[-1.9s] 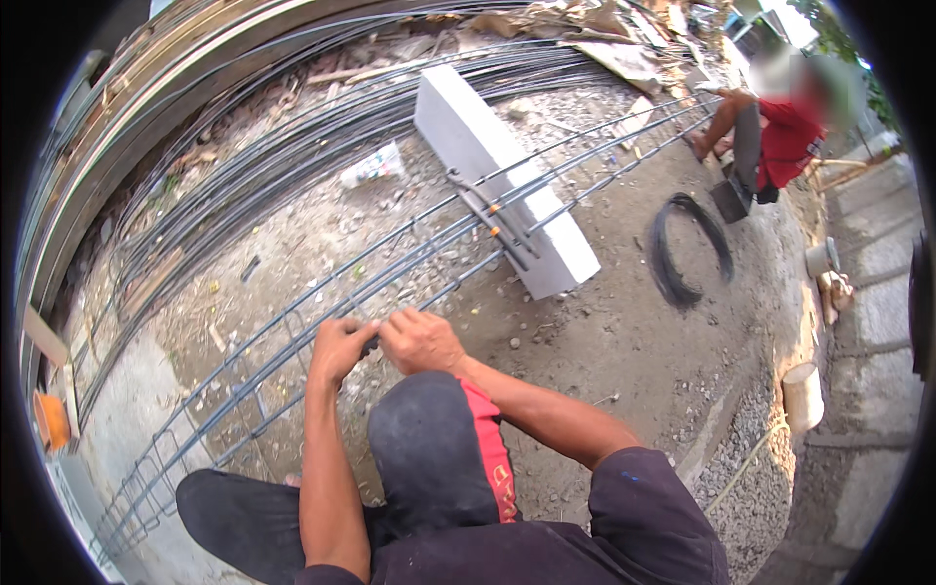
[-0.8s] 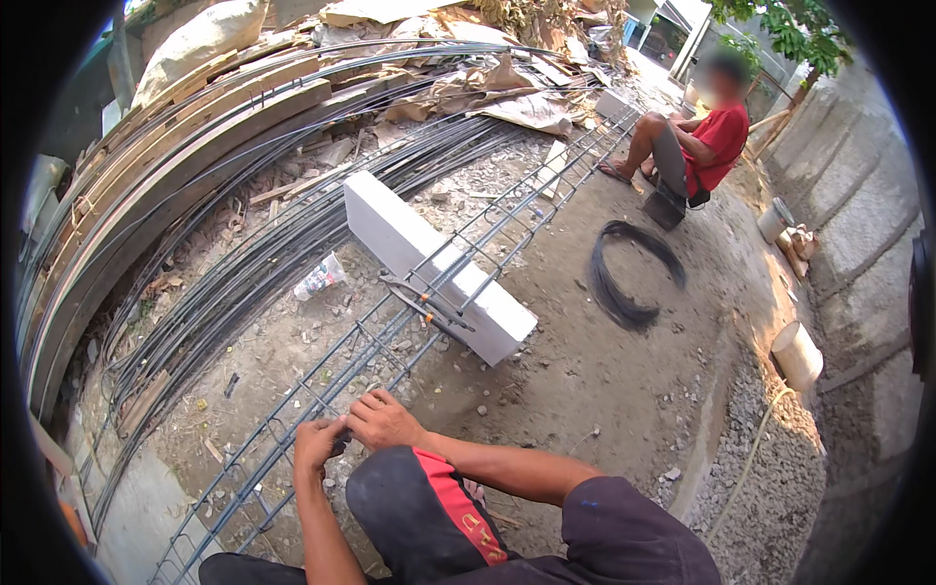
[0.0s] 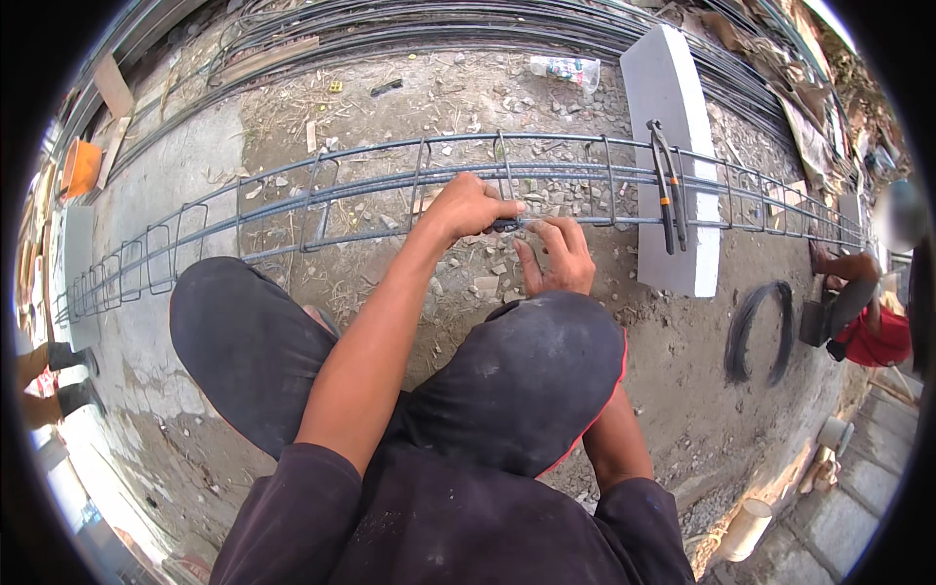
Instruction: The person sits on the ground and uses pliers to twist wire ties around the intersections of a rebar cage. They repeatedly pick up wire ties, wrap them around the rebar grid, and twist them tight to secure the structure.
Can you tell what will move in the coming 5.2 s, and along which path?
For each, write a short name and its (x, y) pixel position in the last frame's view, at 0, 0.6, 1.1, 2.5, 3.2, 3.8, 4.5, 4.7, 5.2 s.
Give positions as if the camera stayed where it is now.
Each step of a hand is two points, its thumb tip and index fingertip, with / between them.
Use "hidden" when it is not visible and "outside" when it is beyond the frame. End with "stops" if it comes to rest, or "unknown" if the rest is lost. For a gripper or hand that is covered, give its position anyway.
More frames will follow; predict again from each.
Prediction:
left hand: (518, 210)/(497, 220) (523, 208)/(502, 217) (523, 210)/(502, 221) (529, 211)/(505, 217) (523, 216)/(507, 218) (518, 236)/(509, 229) (518, 235)/(510, 228) (511, 234)/(508, 221) (479, 272)/(475, 271)
right hand: (517, 240)/(532, 226) (533, 228)/(522, 219) (538, 231)/(531, 212) (529, 253)/(536, 248) (530, 236)/(544, 233) (529, 232)/(540, 229) (523, 251)/(519, 266) (525, 235)/(532, 241) (651, 185)/(655, 188)

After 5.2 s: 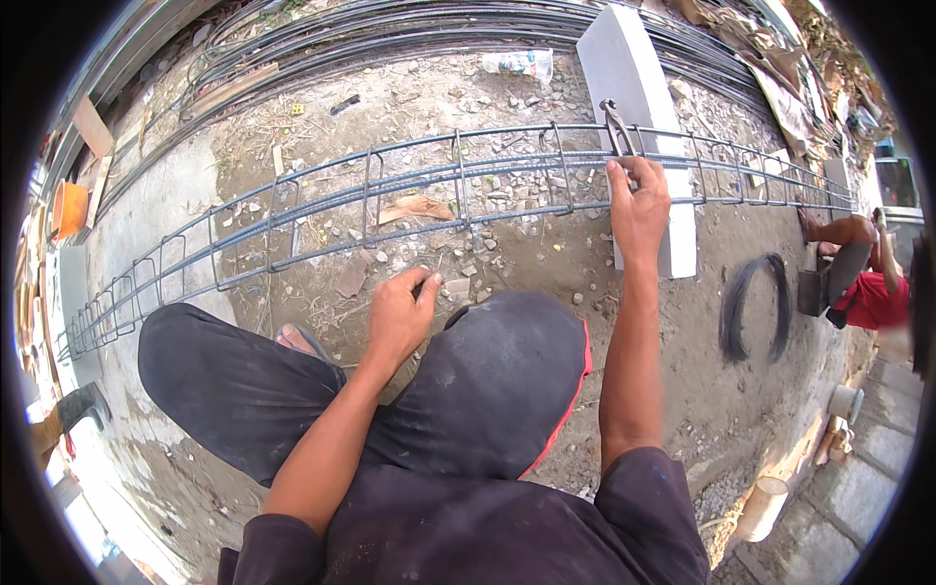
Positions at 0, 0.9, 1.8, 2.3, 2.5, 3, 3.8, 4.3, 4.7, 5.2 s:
steel pliers with orange and black handles: (623, 146) (552, 257) (522, 270) (523, 256) (530, 273) (540, 266) (529, 276) (538, 271) (530, 272) (510, 289)
thin dark wire tie: (469, 224) (488, 228) (489, 231) (478, 229) (492, 233) stops
left hand: (438, 277)/(435, 277) (468, 171)/(484, 198) (476, 173)/(492, 197) (463, 172)/(482, 199) (465, 174)/(484, 201) (463, 172)/(483, 197) (471, 174)/(491, 200) (466, 171)/(487, 197) (459, 170)/(479, 196) (462, 171)/(479, 199)
right hand: (603, 167)/(610, 171) (606, 305)/(589, 277) (542, 316)/(561, 295) (569, 297)/(564, 247) (561, 316)/(568, 289) (559, 290)/(566, 268) (540, 318)/(549, 297) (546, 292)/(563, 283) (531, 290)/(546, 289) (495, 330)/(516, 321)

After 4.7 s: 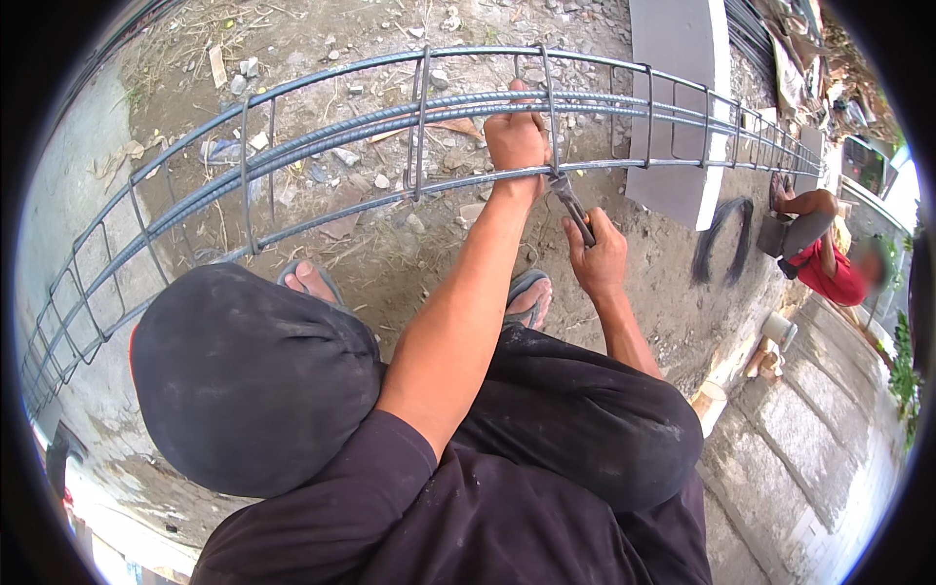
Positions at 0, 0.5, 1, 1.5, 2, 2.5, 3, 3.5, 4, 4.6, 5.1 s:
steel pliers with orange and black handles: (575, 209) (567, 234) (603, 231) (579, 250) (610, 234) (605, 225) (596, 228) (613, 236) (597, 243) (595, 237) (592, 238)
left hand: (516, 81)/(538, 119) (518, 83)/(538, 123) (521, 82)/(541, 121) (519, 78)/(543, 125) (522, 82)/(544, 125) (527, 83)/(547, 128) (528, 83)/(549, 125) (529, 81)/(552, 124) (529, 80)/(552, 125) (529, 79)/(546, 121) (536, 93)/(541, 118)
right hand: (567, 225)/(585, 227) (541, 275)/(560, 264) (610, 274)/(633, 243) (569, 280)/(561, 303) (628, 279)/(649, 238) (602, 259)/(628, 258) (586, 265)/(603, 290) (620, 279)/(647, 257) (589, 275)/(594, 299) (608, 284)/(614, 255) (594, 281)/(618, 249)

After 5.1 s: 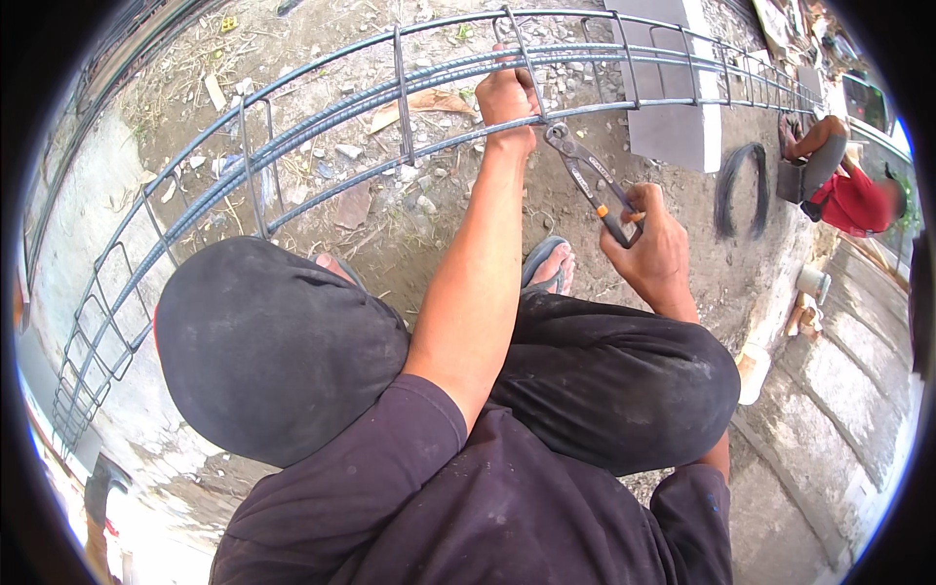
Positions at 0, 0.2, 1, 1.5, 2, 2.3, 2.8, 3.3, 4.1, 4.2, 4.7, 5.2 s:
steel pliers with orange and black handles: (595, 186) (588, 172) (584, 191) (587, 193) (585, 182) (580, 198) (572, 200) (608, 206) (661, 145) (673, 86) stops
left hand: (511, 60)/(522, 82) (515, 67)/(520, 83) (498, 49)/(527, 88) (498, 47)/(528, 85) (497, 46)/(527, 82) (520, 67)/(524, 83) (479, 65)/(534, 92) (599, 162)/(599, 187) (656, 145)/(633, 149) (703, 71)/(672, 73) outside (509, 7)/(481, 15)
right hand: (606, 229)/(623, 193) (606, 219)/(612, 200) (585, 218)/(589, 232) (586, 218)/(587, 221) (573, 217)/(593, 219) (571, 234)/(583, 222) (584, 220)/(567, 227) (615, 229)/(621, 207) (674, 176)/(672, 150) (690, 126)/(698, 103) (544, 162)/(550, 151) (502, 130)/(520, 145)

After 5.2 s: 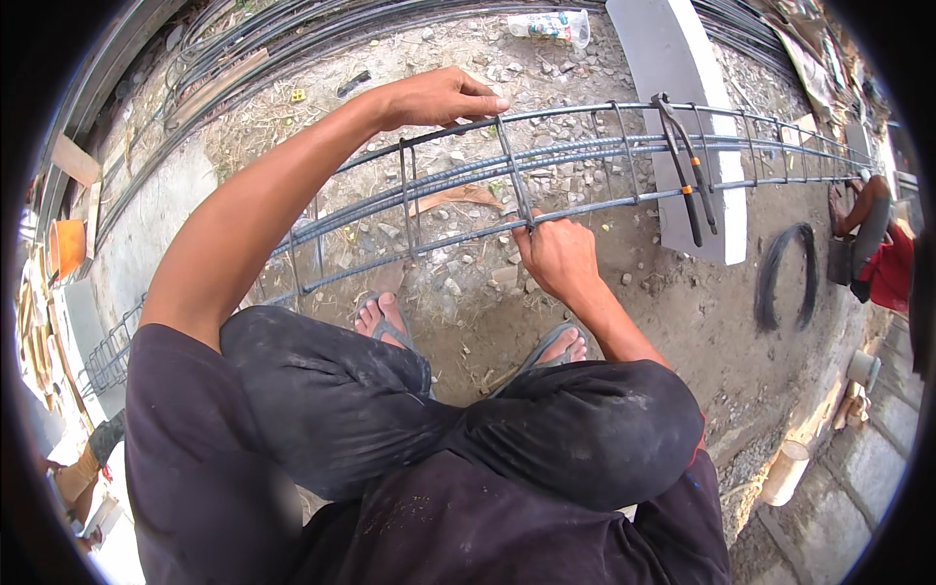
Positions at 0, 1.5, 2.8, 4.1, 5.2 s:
thin dark wire tie: hidden hidden hidden (800, 237) (809, 280)
left hand: (511, 109)/(498, 114) (439, 28)/(433, 41) (545, 4)/(525, 6) unknown
right hand: (513, 226)/(534, 240) (661, 347)/(666, 344) (661, 292)/(663, 291) (739, 328)/(712, 307) (802, 298)/(815, 262)

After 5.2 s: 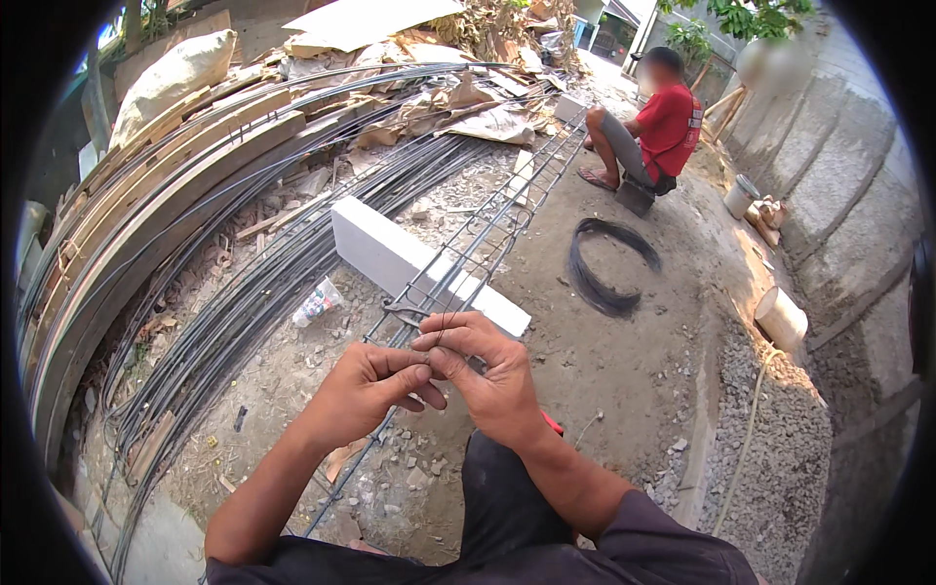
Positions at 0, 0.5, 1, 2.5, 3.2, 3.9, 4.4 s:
thin dark wire tie: (437, 339) (442, 384) (453, 379) (344, 308) (320, 369) (321, 391) (322, 383)
left hand: (426, 367)/(442, 377) (416, 403)/(431, 418) (394, 388)/(387, 404) (315, 393)/(314, 404) (318, 392)/(319, 408) (322, 388)/(325, 402) (321, 390)/(321, 390)
right hand: (435, 353)/(425, 333) (465, 370)/(470, 348) (509, 378)/(519, 376) (373, 170)/(367, 164) (329, 324)/(323, 329) (334, 385)/(335, 386) (325, 371)/(323, 373)

